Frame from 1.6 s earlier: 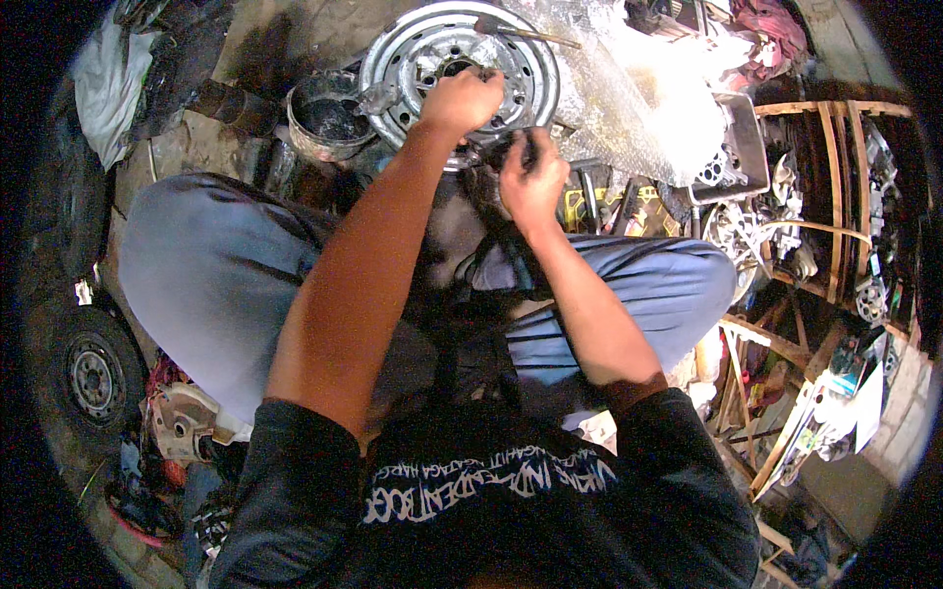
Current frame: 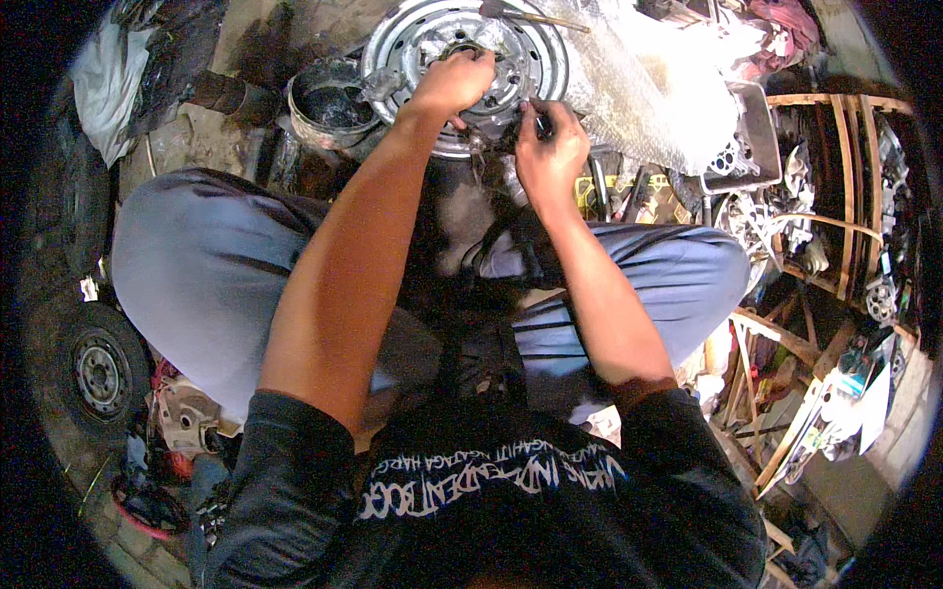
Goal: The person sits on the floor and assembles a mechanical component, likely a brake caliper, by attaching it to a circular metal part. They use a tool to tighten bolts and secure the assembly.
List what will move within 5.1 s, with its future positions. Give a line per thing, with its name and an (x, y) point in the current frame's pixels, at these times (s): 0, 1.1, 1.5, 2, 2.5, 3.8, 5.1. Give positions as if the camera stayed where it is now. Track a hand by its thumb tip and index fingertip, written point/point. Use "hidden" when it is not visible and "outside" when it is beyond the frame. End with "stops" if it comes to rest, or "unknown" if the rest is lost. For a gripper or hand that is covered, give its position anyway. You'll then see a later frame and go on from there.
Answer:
small metal wrench: (541, 124) (533, 125) (548, 126) (543, 134) (545, 138) (563, 123) (541, 128)
left hand: (486, 61)/(481, 73) (490, 59)/(480, 68) (516, 62)/(488, 82) (528, 61)/(495, 67) (529, 62)/(507, 63) (528, 63)/(490, 82) (515, 82)/(512, 73)
right hand: (527, 109)/(536, 107) (519, 121)/(532, 109) (534, 114)/(542, 113) (529, 129)/(535, 128) (531, 128)/(535, 131) (565, 105)/(563, 114) (540, 128)/(549, 130)

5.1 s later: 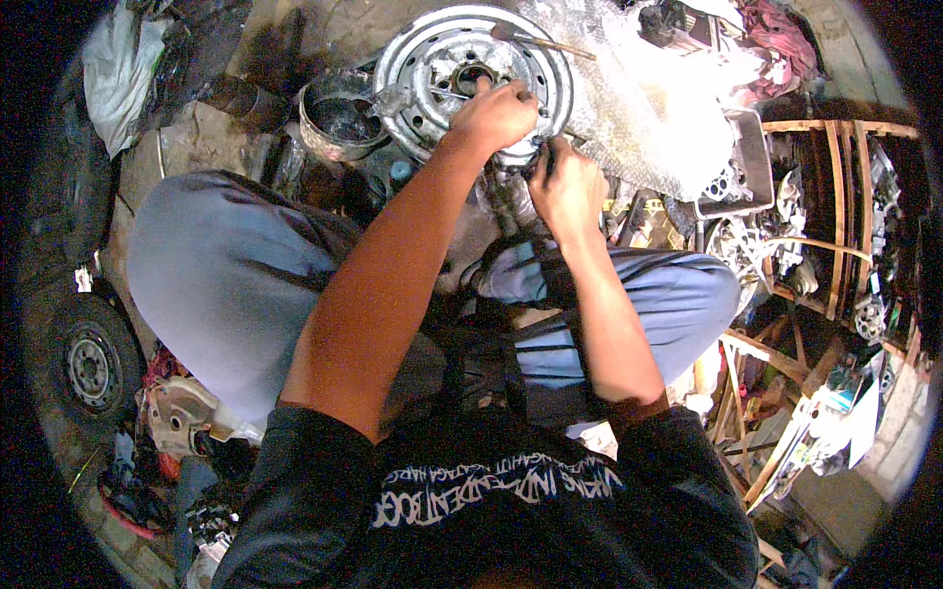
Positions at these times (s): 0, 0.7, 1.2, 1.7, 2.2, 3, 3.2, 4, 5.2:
small metal wrench: (545, 153) (547, 142) (568, 142) (563, 139) (555, 150) (554, 148) (557, 148) (577, 145) (549, 154)
right hand: (545, 154)/(552, 155) (551, 152)/(562, 143) (573, 131)/(570, 140) (566, 145)/(567, 139) (555, 169)/(559, 136) (549, 175)/(551, 138) (550, 170)/(549, 141) (582, 143)/(584, 137) (549, 165)/(554, 147)

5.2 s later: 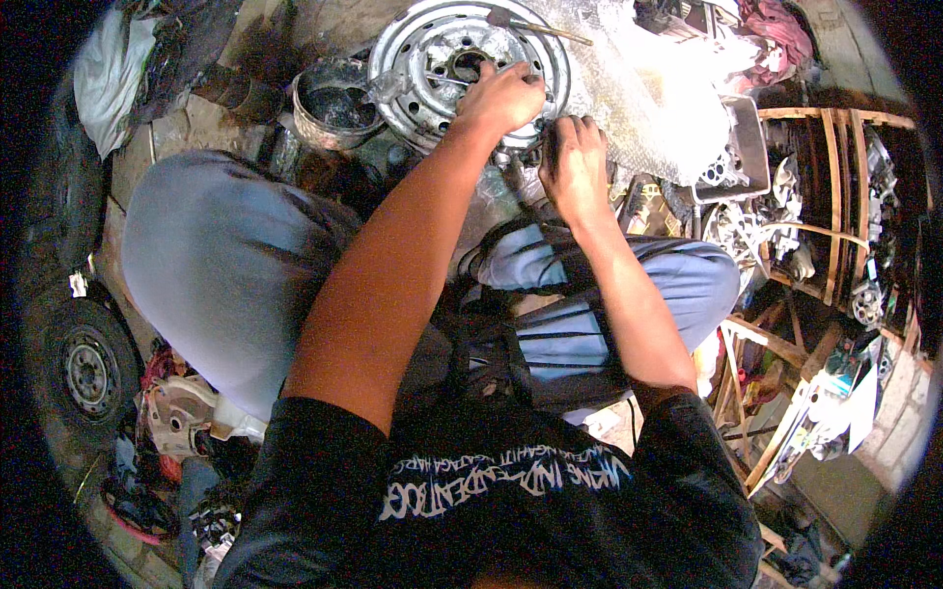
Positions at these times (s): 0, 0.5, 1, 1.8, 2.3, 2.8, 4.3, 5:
small metal wrench: (553, 138) (565, 119) (567, 127) (572, 122) (562, 131) (557, 134) (577, 114) (574, 132)
left hand: (530, 91)/(524, 74) (536, 91)/(530, 73) (534, 92)/(529, 74) (528, 88)/(522, 70) (537, 92)/(532, 74) (536, 92)/(530, 73) (533, 88)/(529, 73) (561, 87)/(545, 81)
right hand: (552, 150)/(558, 132) (561, 129)/(557, 115) (563, 129)/(564, 120) (580, 116)/(579, 116) (563, 125)/(568, 124) (558, 145)/(568, 124) (570, 121)/(578, 121) (573, 135)/(585, 128)

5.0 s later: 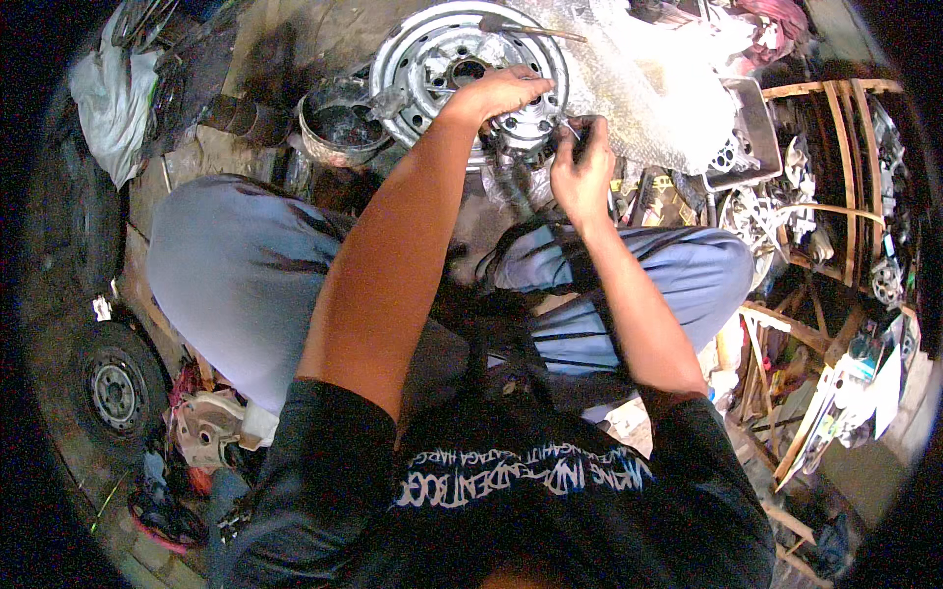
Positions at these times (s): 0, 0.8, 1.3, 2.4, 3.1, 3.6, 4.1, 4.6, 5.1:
small metal wrench: (570, 130) (564, 156) (546, 163) (528, 166) (534, 156) (544, 153) (551, 152) (558, 158) (563, 153)
right hand: (570, 133)/(581, 124) (558, 154)/(562, 152) (539, 158)/(539, 163) (524, 161)/(527, 167) (531, 149)/(532, 156) (537, 146)/(538, 151) (538, 149)/(541, 151) (547, 150)/(553, 155) (550, 149)/(553, 150)

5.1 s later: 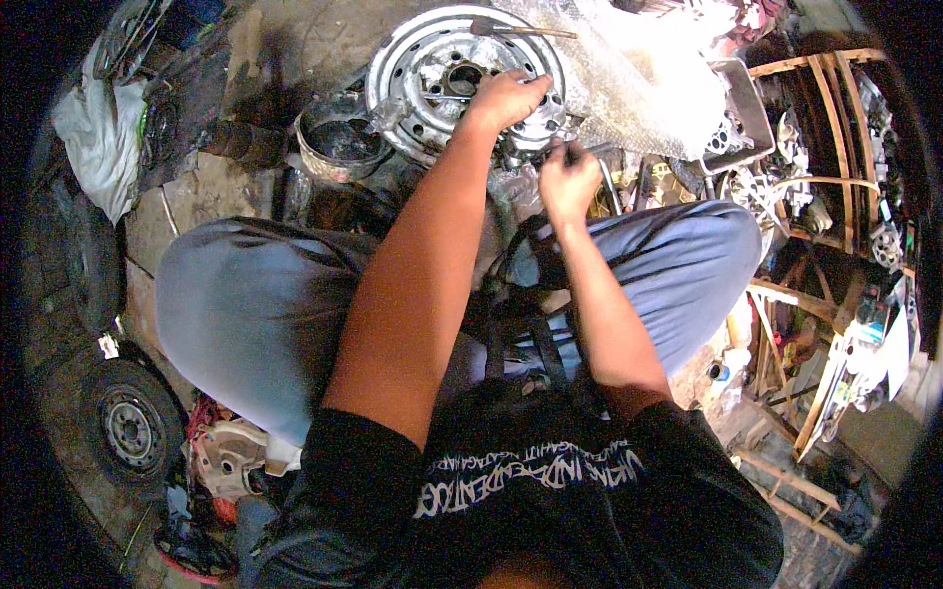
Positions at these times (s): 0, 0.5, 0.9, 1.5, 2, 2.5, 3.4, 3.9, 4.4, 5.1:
small metal wrench: (566, 150) (548, 160) (568, 147) (564, 151) (559, 148) (587, 120) (577, 129) (578, 135) (578, 136) (562, 153)
right hand: (553, 147)/(556, 148) (545, 149)/(549, 153) (558, 145)/(558, 147) (563, 147)/(564, 149) (557, 149)/(561, 149) (594, 136)/(599, 140) (576, 146)/(578, 144) (575, 147)/(581, 150) (576, 145)/(577, 146) (562, 163)/(569, 166)

